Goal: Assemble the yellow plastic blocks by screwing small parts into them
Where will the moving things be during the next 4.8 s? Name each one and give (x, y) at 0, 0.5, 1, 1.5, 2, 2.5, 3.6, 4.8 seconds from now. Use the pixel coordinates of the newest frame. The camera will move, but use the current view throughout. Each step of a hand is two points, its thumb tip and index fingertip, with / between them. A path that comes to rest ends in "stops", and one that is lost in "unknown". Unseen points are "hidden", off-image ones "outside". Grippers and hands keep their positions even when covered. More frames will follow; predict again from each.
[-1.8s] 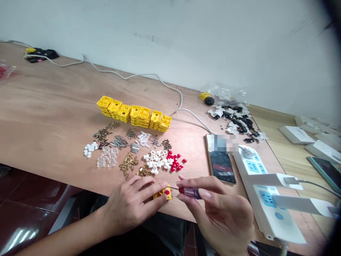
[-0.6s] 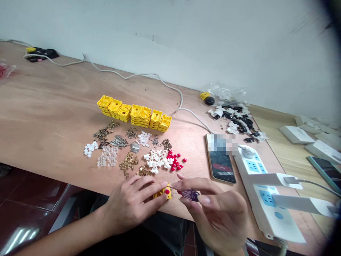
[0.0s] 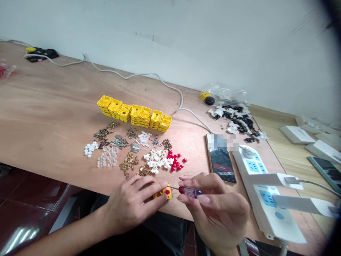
purple and red handled screwdriver: (184, 191) (187, 190) (186, 189) (185, 188) (186, 187) (184, 184) (170, 126) (179, 188)
left hand: (162, 200)/(170, 194) (163, 200)/(171, 195) (163, 200)/(171, 194) (164, 199)/(171, 194) (163, 200)/(170, 194) (163, 199)/(170, 194) (160, 195)/(166, 195) (152, 189)/(156, 185)
right hand: (185, 192)/(200, 203) (183, 194)/(202, 199) (184, 191)/(198, 191) (189, 192)/(199, 190) (186, 192)/(203, 191) (192, 190)/(205, 191) (165, 134)/(177, 121) (183, 192)/(209, 186)

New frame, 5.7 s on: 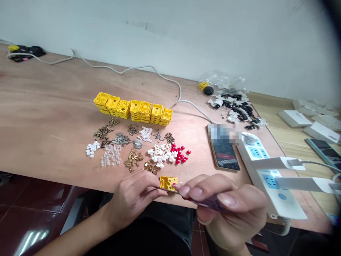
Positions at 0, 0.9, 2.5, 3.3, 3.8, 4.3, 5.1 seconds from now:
purple and red handled screwdriver: (192, 198) (205, 194) hidden (202, 198) (198, 199) (201, 192) (199, 195)
left hand: (165, 193)/(161, 187) (171, 197)/(176, 191) stops
right hand: (201, 206)/(225, 202) (209, 196)/(230, 194) unknown

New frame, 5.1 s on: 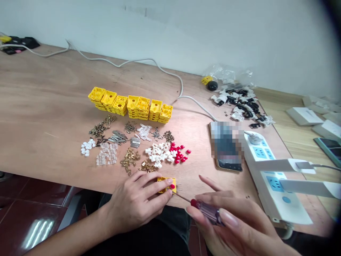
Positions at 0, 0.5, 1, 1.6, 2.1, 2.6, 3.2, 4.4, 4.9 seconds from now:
purple and red handled screwdriver: (197, 204) (195, 206) (196, 214) (199, 225) (208, 230) (212, 232) (208, 229) (214, 227) (210, 231)

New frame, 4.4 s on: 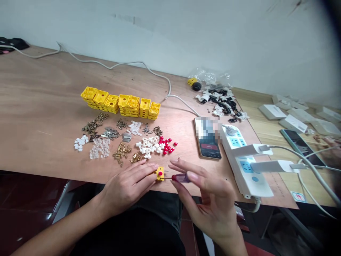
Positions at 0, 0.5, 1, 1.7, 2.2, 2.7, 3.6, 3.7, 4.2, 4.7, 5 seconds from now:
purple and red handled screwdriver: (176, 178) (174, 181) (176, 171) (191, 156) (182, 147) (179, 147) (175, 147) stops
left hand: (153, 183)/(160, 176) (153, 182)/(159, 177) (152, 182)/(160, 176) (154, 179)/(163, 175) (135, 171)/(145, 161) (77, 126)/(87, 124) (77, 124)/(82, 118) (73, 123)/(78, 116) (67, 121)/(77, 120) (112, 121)/(122, 118) (116, 123)/(125, 124)
right hand: (177, 184)/(188, 175) (179, 185)/(192, 181) (179, 179)/(195, 174) (185, 155)/(182, 145) (188, 157)/(183, 149) unknown

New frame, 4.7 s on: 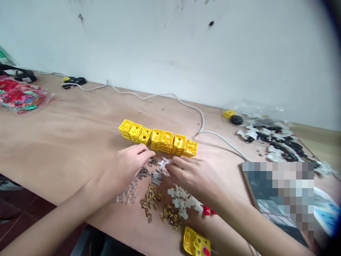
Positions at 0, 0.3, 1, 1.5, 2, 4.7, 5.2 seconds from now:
left hand: (145, 160)/(155, 157) (146, 159)/(154, 160) (184, 212)/(197, 217) (198, 218)/(205, 227) (205, 222)/(217, 229) (184, 242)/(199, 249) (185, 244)/(199, 247)
right hand: (170, 170)/(171, 172) (180, 181)/(176, 185) (217, 233)/(205, 235) (212, 231)/(198, 229) (216, 230)/(202, 224) unknown

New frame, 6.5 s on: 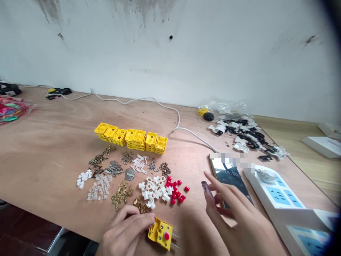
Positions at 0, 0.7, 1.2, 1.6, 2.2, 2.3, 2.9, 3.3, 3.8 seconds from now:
purple and red handled screwdriver: (210, 198) (175, 200) (171, 200) (169, 203) (165, 207) (163, 210) (161, 226) (162, 231) (161, 235)
left hand: (139, 221)/(155, 219) (141, 224)/(153, 213) (142, 223)/(154, 213) (142, 225)/(155, 215) (143, 225)/(155, 214) (143, 225)/(155, 216) (151, 236)/(156, 225) (152, 232)/(156, 227) (152, 233)/(161, 224)
right hand: (206, 196)/(200, 179) (183, 195)/(186, 180) (176, 195)/(180, 179) (175, 197)/(178, 180) (172, 207)/(173, 192) (170, 214)/(170, 201) (172, 231)/(170, 225) (172, 236)/(168, 234) (166, 241)/(170, 236)

